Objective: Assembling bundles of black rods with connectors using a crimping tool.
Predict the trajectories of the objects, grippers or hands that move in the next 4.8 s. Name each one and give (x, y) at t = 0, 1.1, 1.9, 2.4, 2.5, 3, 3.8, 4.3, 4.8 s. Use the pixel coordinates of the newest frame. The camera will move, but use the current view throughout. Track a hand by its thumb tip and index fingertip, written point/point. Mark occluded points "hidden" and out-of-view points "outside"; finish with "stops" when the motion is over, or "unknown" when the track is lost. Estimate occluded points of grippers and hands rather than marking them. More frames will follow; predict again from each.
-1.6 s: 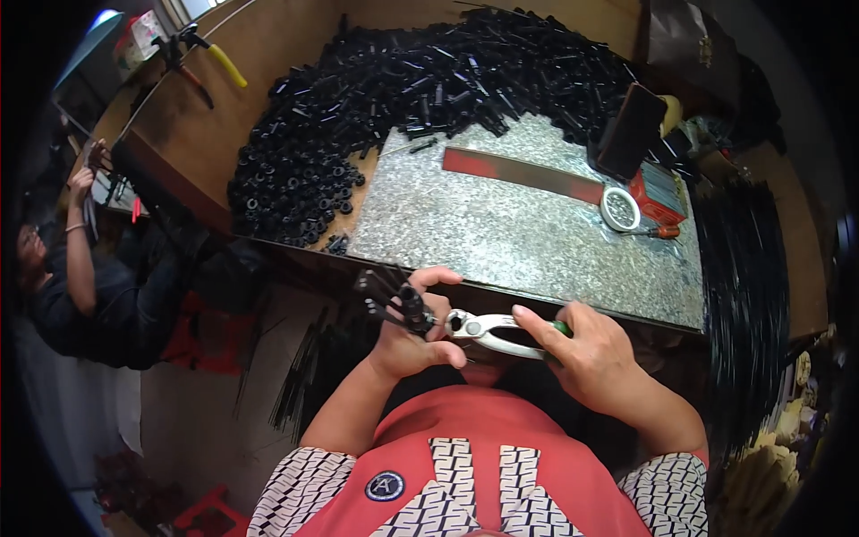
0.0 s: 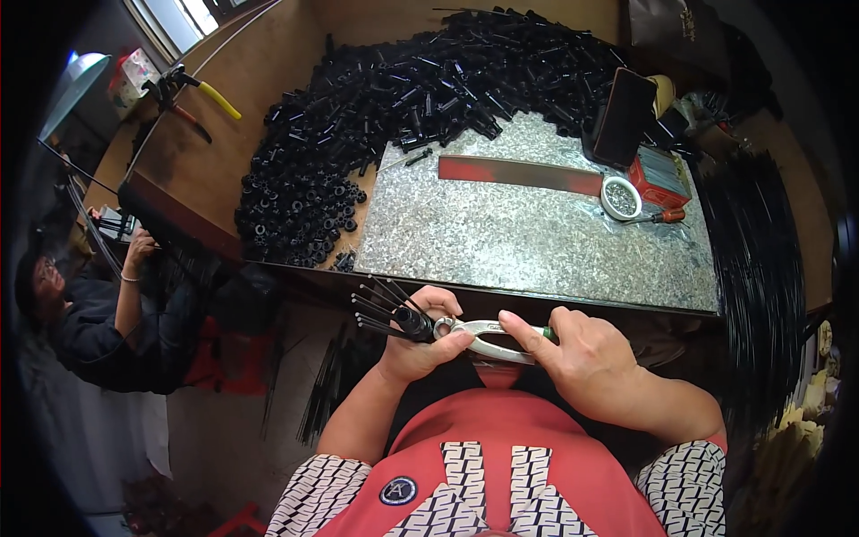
green-handled crimping pincers: (499, 340) (639, 275) stops
bundle of black rods: (400, 315) (676, 299) (510, 320) (535, 253) (538, 267) (533, 268) (507, 262) (498, 254) (491, 251)
black ring connector: hidden hidden hidden hidden hidden hidden (429, 176) (458, 180) (459, 181)
left hand: (472, 335)/(454, 307) (515, 404)/(540, 406) (504, 265)/(506, 248) (515, 237)/(511, 229) (516, 238)/(514, 232) (352, 152)/(351, 148) (426, 184)/(428, 155) (435, 189)/(449, 162) (459, 204)/(462, 164)
right hand: (545, 353)/(511, 314) (635, 311)/(629, 311) (493, 367)/(494, 336) (513, 280)/(531, 276) (510, 286)/(524, 286) (526, 249)/(528, 240) (501, 246)/(505, 227) (489, 232)/(496, 221) (480, 233)/(487, 222)

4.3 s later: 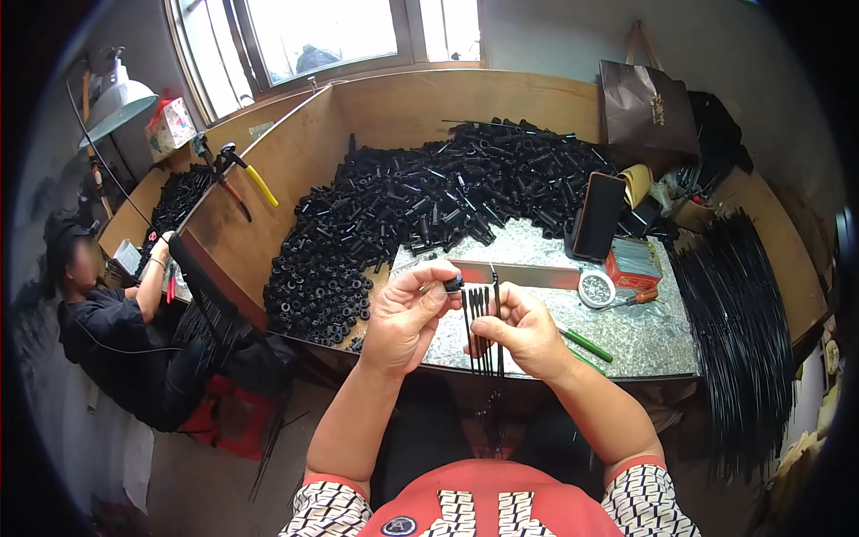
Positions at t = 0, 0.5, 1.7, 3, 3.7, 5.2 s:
bundle of black rods: (483, 338) (477, 335) (469, 338) (456, 333) (448, 339) (441, 358)
black ring connector: (454, 283) (454, 284) (452, 300) (438, 293) (439, 324) (430, 341)
left hand: (437, 289)/(448, 269) (454, 300)/(456, 272) (436, 302)/(447, 283) (453, 306)/(437, 279) (461, 339)/(453, 312) (453, 345)/(442, 334)
right hand: (476, 321)/(482, 313) (469, 322)/(476, 314) (463, 326)/(451, 325) (448, 332)/(464, 335) (445, 345)/(452, 347) (437, 368)/(450, 367)

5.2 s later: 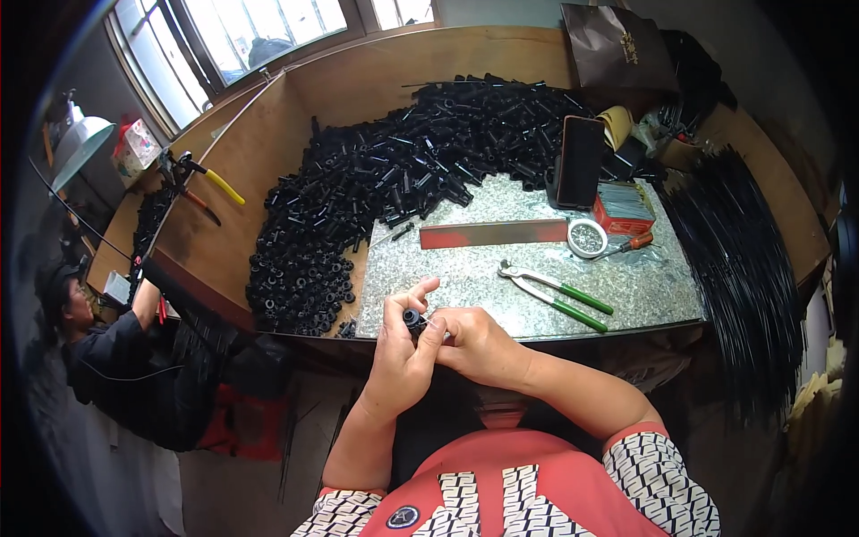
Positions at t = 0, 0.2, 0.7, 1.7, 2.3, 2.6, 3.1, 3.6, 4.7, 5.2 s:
green-handled crimping pincers: (554, 294) (554, 294) (554, 294) (546, 288) (526, 312) (521, 314) (521, 345) (515, 385) (518, 379) (544, 321)
bundle of black rods: (427, 334) (422, 334) (414, 338) (416, 345) (437, 352) (444, 351) (444, 357) (448, 366) (454, 371) (440, 369)
black ring connector: (412, 318) (407, 318) (400, 324) (412, 337) (431, 345) (440, 344) (439, 351) (443, 362) (450, 368) (436, 365)
left hand: (437, 320)/(423, 309) (432, 319)/(418, 309) (428, 323)/(416, 315) (436, 326)/(421, 328) (479, 357)/(435, 323) (491, 353)/(444, 318) (492, 362)/(456, 336) (488, 398)/(466, 358) (493, 399)/(469, 357) (483, 384)/(457, 347)
right hand: (425, 345)/(438, 342) (424, 346)/(435, 341) (422, 348)/(432, 343) (552, 310)/(566, 300) (551, 310)/(562, 290) (553, 307)/(552, 285) (553, 351)/(565, 334) (546, 423)/(539, 384) (538, 395)/(530, 379) (562, 327)/(562, 319)

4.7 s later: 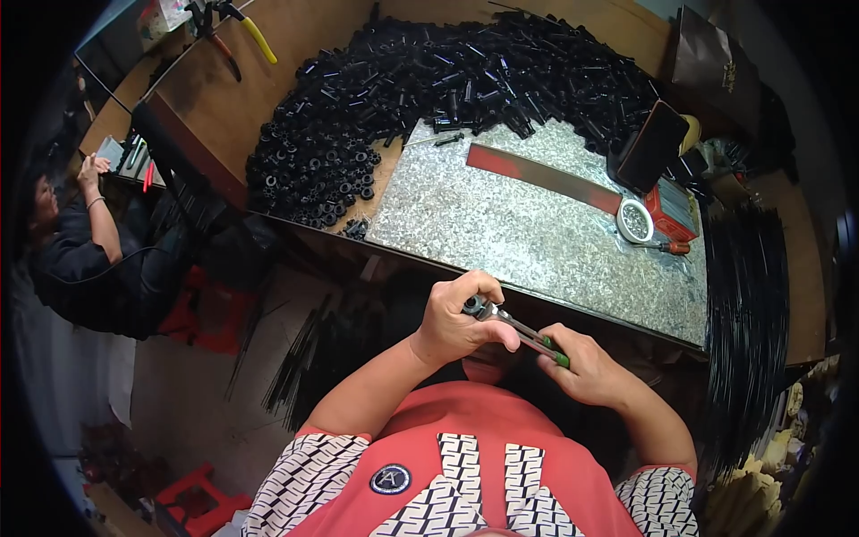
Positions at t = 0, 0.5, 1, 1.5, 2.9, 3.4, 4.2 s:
green-handled crimping pincers: (532, 338) (575, 287) (609, 201) (611, 192) (563, 327) (557, 344) (523, 330)
bundle of black rods: (478, 311) (463, 304) (469, 339) (465, 332) (494, 326) (489, 324) (454, 296)
black ring connector: (474, 306) (461, 299) (467, 335) (462, 326) (492, 319) (486, 317) (448, 287)
left hand: (516, 358)/(496, 300) (511, 337)/(487, 285) (519, 389)/(502, 321) (516, 370)/(494, 301) (545, 362)/(513, 277) (538, 352)/(510, 273) (508, 331)/(476, 256)
right hand: (546, 363)/(544, 343) (591, 300)/(595, 292) (634, 225)/(641, 223) (635, 224)/(640, 219) (505, 336)/(514, 314) (500, 332)/(510, 316) (559, 358)/(549, 302)

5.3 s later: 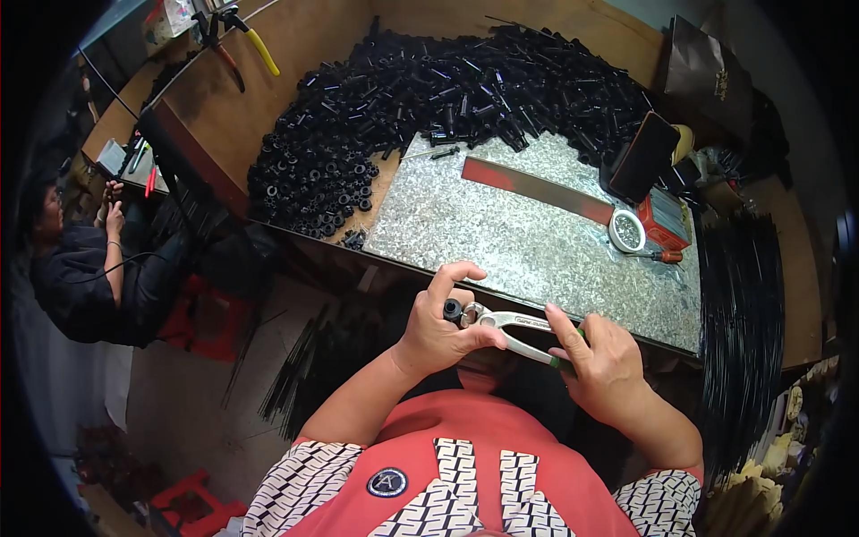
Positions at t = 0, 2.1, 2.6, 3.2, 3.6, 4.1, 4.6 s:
green-handled crimping pincers: (526, 336) (660, 296) stops
bundle of black rods: hidden hidden hidden (731, 287) (774, 226) (792, 177) (722, 85)
left hand: (507, 345)/(477, 274) (354, 285)/(356, 281) (381, 299)/(364, 279) (389, 311)/(378, 287) (396, 314)/(386, 292) (405, 324)/(396, 296) (444, 307)/(443, 279)
right hand: (563, 356)/(553, 307) (702, 340)/(714, 338) (715, 334)/(719, 335) (734, 316)/(736, 321) (771, 263)/(771, 278) (791, 216)/(791, 230) (762, 165)/(754, 185)

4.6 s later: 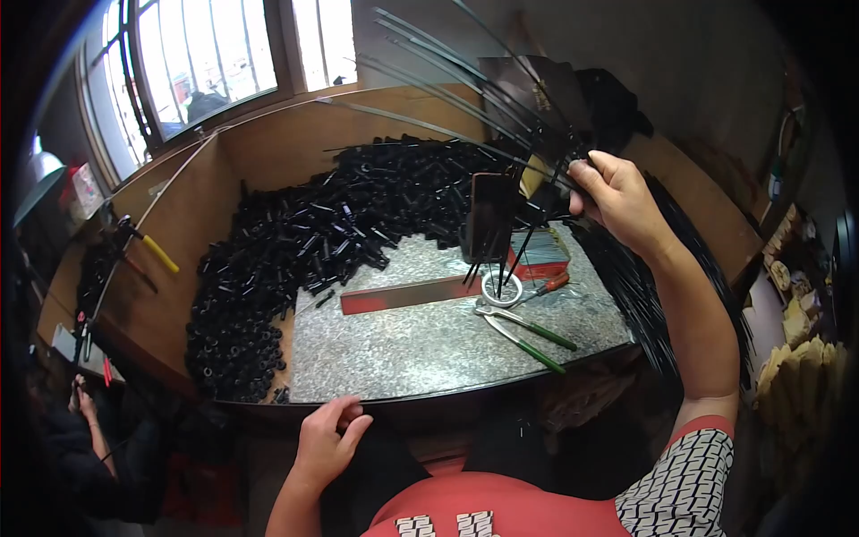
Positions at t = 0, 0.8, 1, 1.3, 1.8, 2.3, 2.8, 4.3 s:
bundle of black rods: (503, 121) (318, 235) (293, 301) (291, 314) (292, 298) (300, 280) (312, 308) (410, 343)
left hand: (367, 423)/(358, 403) (370, 371)/(306, 278) (306, 407)/(334, 268) (210, 417)/(285, 281) (136, 365)/(197, 251) (381, 385)/(301, 294) (317, 285)/(307, 265) (433, 409)/(432, 357)
right hand: (573, 163)/(576, 186) (434, 237)/(440, 271) (412, 270)/(427, 304) (409, 270)/(421, 309) (393, 326)/(421, 329) (383, 346)/(407, 328) (431, 411)/(420, 382) (456, 432)/(457, 417)

